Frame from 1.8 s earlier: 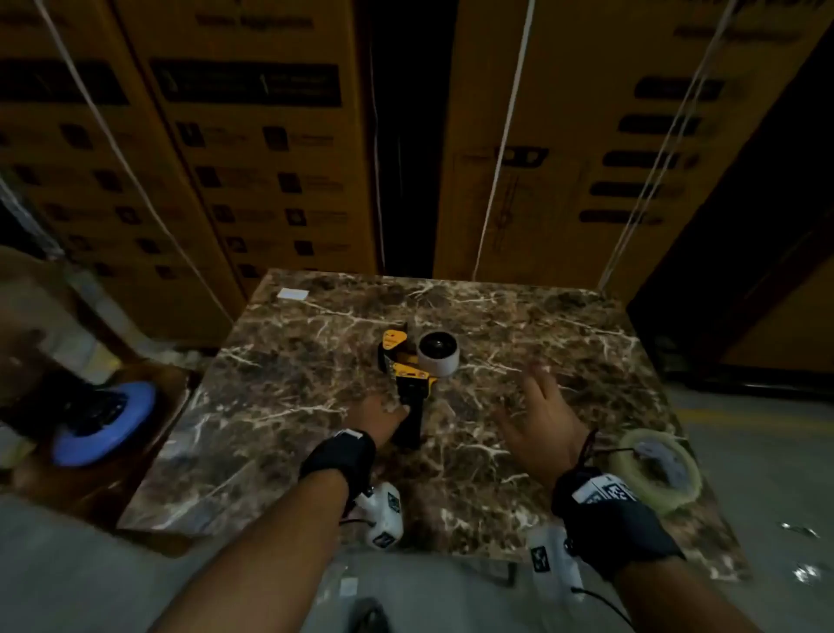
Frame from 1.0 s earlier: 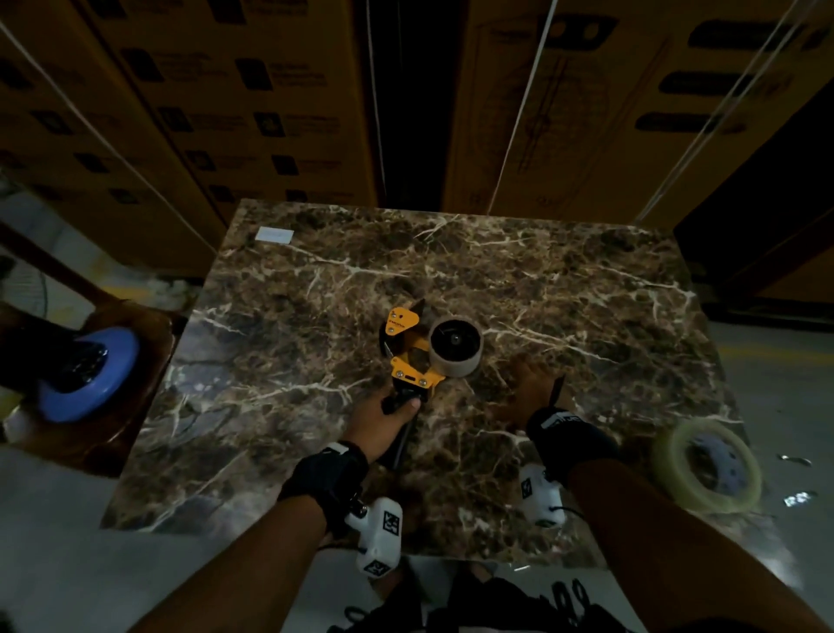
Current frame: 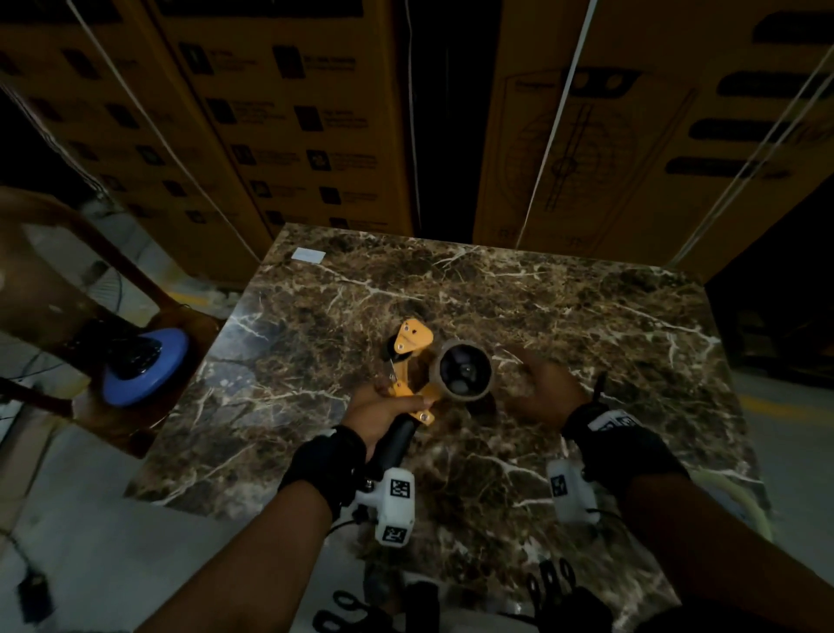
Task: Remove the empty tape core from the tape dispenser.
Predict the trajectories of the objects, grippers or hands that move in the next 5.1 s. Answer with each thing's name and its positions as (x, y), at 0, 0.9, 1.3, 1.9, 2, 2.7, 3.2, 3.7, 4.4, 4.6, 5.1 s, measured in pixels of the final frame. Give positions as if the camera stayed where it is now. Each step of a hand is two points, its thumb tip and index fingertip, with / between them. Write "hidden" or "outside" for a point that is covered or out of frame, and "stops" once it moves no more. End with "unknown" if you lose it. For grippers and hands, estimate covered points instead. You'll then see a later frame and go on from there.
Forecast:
yellow and black tape dispenser: (409, 385) (399, 319) (390, 311) (382, 268) (383, 258) (372, 271) (384, 276) (403, 277) (402, 273) stops
empty cardboard tape core: (461, 373) (450, 280) (446, 270) (459, 230) (460, 217) (442, 228) (453, 242) (455, 262) (455, 273) (458, 264) (461, 258)
left hand: (432, 405)/(409, 402) (429, 341)/(410, 325) (417, 329)/(398, 323) (420, 320)/(376, 266) (420, 311)/(375, 255) (417, 314)/(371, 264) (395, 281)/(397, 282) (418, 266)/(413, 281) (416, 264)/(409, 277) (418, 265)/(409, 277) (423, 271)/(412, 273)
right hand: (495, 398)/(506, 344) (437, 312)/(461, 244) (440, 304)/(458, 223) (442, 269)/(479, 204) (432, 242)/(477, 186) (432, 283)/(433, 215) (446, 308)/(430, 202) (449, 282)/(443, 218) (481, 298)/(438, 244) (462, 288)/(454, 218) (461, 285)/(467, 213)

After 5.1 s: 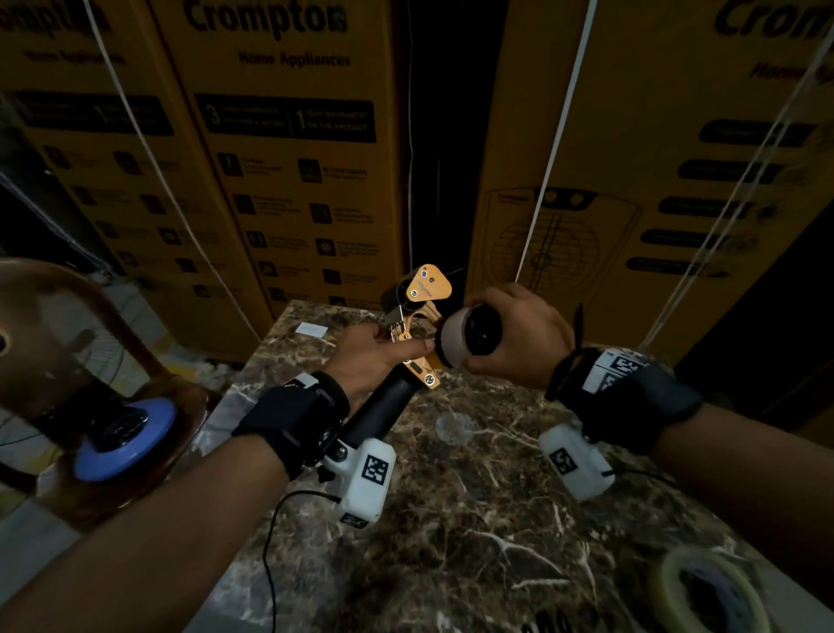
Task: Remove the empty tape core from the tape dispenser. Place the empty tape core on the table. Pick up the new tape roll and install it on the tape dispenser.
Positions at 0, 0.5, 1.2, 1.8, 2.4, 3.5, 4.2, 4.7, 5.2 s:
yellow and black tape dispenser: (414, 345) (421, 351) (423, 367) (388, 395) (455, 447) (470, 456) (471, 467) (478, 475) (459, 471)
empty cardboard tape core: (467, 334) (477, 347) (483, 364) (515, 390) (623, 424) (648, 440) stops
roll of clear tape: (708, 594) (708, 594) (708, 594) (708, 594) (708, 594) hidden (746, 625) (656, 569) (504, 465)
left hand: (431, 345)/(420, 347) (444, 357)/(425, 342) (444, 372)/(424, 353) (393, 389)/(394, 396) (458, 445)/(461, 455) (464, 442)/(450, 477) (475, 509)/(460, 518) (476, 492)/(470, 488) (473, 453)/(474, 446)
right hand: (463, 357)/(467, 298) (494, 387)/(470, 356) (477, 387)/(498, 334) (513, 386)/(535, 358) (611, 419)/(642, 397) (640, 455)/(671, 422) (657, 602)/(712, 556) (578, 561)/(603, 467) (493, 472)/(523, 406)

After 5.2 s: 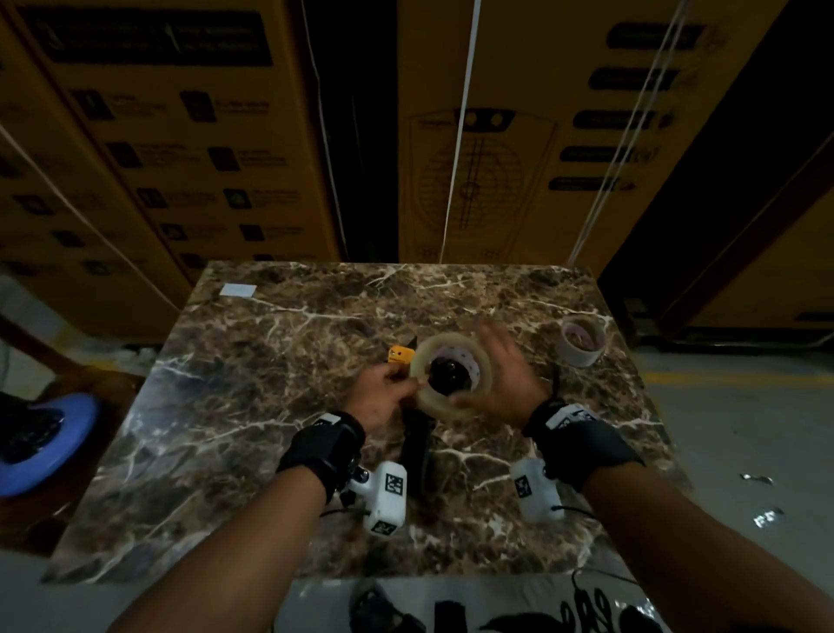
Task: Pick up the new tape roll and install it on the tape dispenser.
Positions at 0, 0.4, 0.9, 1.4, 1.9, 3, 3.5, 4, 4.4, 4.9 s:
left hand: (423, 380)/(424, 373) (437, 363)/(436, 365) (430, 360)/(433, 369) (430, 359)/(423, 335) (445, 389)/(425, 341) (435, 428)/(426, 416) (427, 427)/(418, 401) (427, 431)/(418, 404) (427, 429)/(417, 404) (427, 424)/(423, 396)
right hand: (445, 392)/(465, 327) (487, 345)/(484, 342) (477, 344)/(476, 339) (470, 345)/(475, 341) (477, 375)/(456, 333) (441, 358)/(436, 343) (456, 389)/(418, 341) (463, 390)/(424, 348) (443, 395)/(437, 348) (461, 381)/(435, 356)

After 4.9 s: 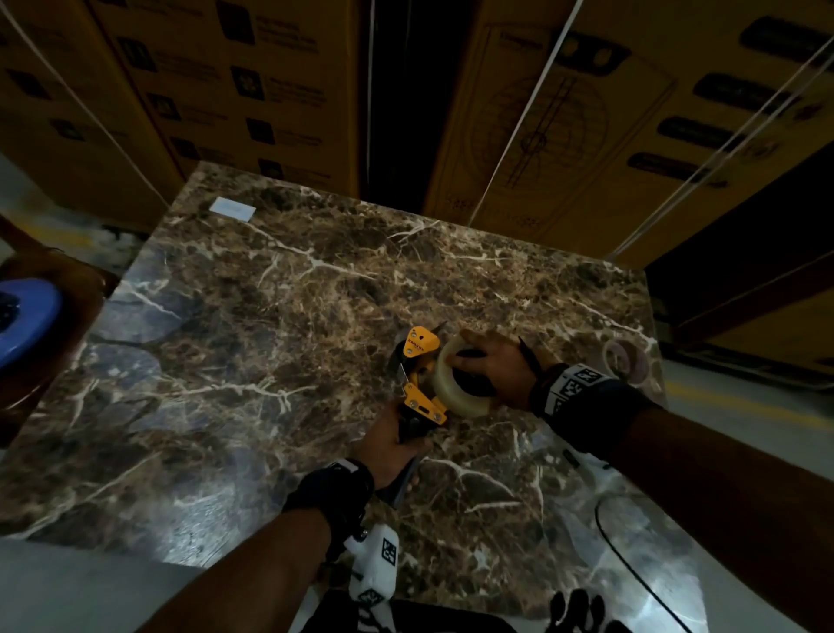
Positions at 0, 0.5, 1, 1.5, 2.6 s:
yellow and black tape dispenser: (421, 392) (420, 393) (435, 315) (457, 225) (499, 237)
roll of clear tape: (468, 376) (468, 375) (494, 301) (593, 180) (575, 222)
left hand: (431, 435)/(434, 405) (428, 446)/(411, 413) (436, 384)/(417, 320) (479, 314)/(455, 263) (501, 332)/(477, 268)
right hand: (480, 392)/(455, 351) (459, 404)/(458, 340) (474, 334)/(520, 256) (544, 264)/(650, 67) (595, 170)/(558, 202)

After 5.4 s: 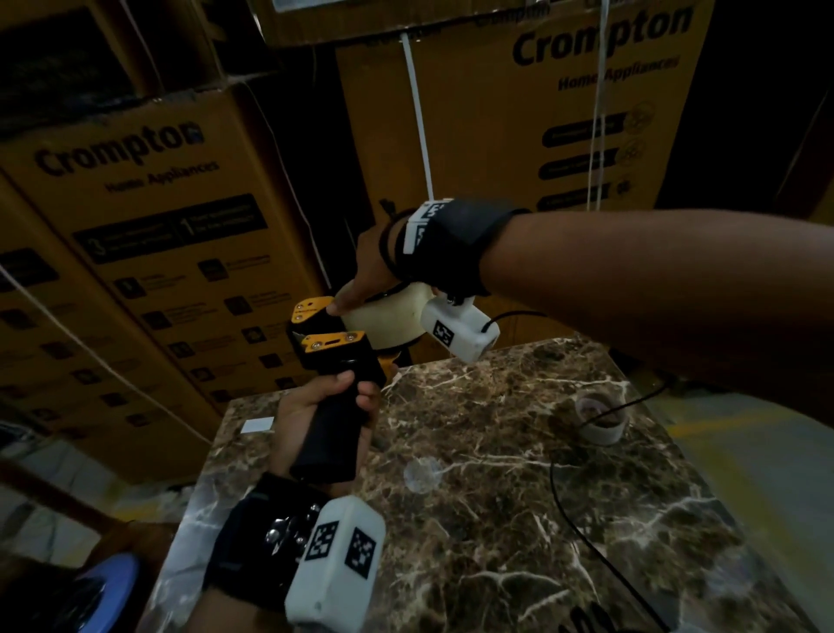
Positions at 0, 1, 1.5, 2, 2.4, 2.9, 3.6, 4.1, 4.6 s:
yellow and black tape dispenser: (332, 352) (329, 359) (342, 364) (335, 365) (350, 358) (362, 406) (366, 421) (380, 431) (378, 434)
roll of clear tape: (388, 317) (393, 315) (400, 331) (373, 316) (382, 279) (382, 303) (395, 319) (398, 346) (390, 338)
left hand: (366, 393)/(363, 362) (364, 430)/(382, 393) (381, 439)/(389, 403) (380, 421)/(334, 368) (360, 426)/(325, 366) (331, 332)/(346, 299) (327, 322)/(329, 270) (344, 350)/(335, 297) (355, 394)/(325, 311)
right hand: (328, 301)/(384, 290) (384, 336)/(412, 291) (404, 356)/(399, 302) (372, 333)/(371, 255) (378, 353)/(380, 249) (395, 373)/(377, 252) (423, 354)/(390, 259) (415, 364)/(395, 274) (416, 349)/(381, 272)

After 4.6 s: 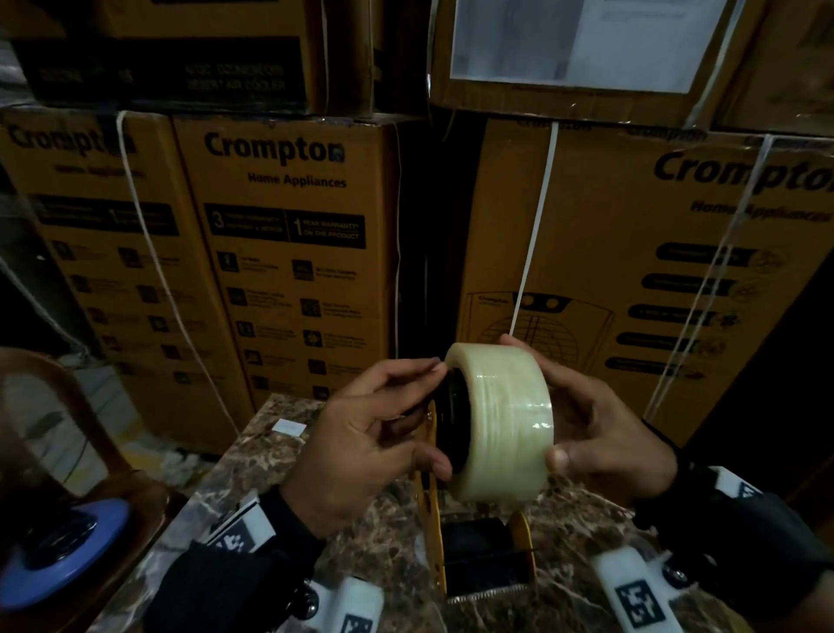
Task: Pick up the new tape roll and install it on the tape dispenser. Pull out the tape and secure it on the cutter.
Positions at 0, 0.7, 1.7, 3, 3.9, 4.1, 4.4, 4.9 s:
yellow and black tape dispenser: (469, 529) (479, 553) (477, 573) (464, 568) (438, 546) (418, 551) (429, 574) (407, 593)
roll of clear tape: (498, 423) (479, 440) (468, 472) (471, 476) (456, 476) (442, 487) (450, 515) (446, 558)
left hand: (449, 470)/(453, 379) (444, 477)/(452, 399) (451, 490)/(454, 435) (446, 480)/(428, 418) (396, 523)/(420, 524) (435, 596)/(422, 542) (399, 544)/(404, 564) (384, 530)/(397, 547)
right hand: (537, 454)/(498, 348) (527, 492)/(482, 358) (501, 522)/(468, 390) (501, 517)/(475, 413) (470, 463)/(469, 452) (459, 461)/(455, 470) (425, 480)/(443, 506) (417, 529)/(459, 530)

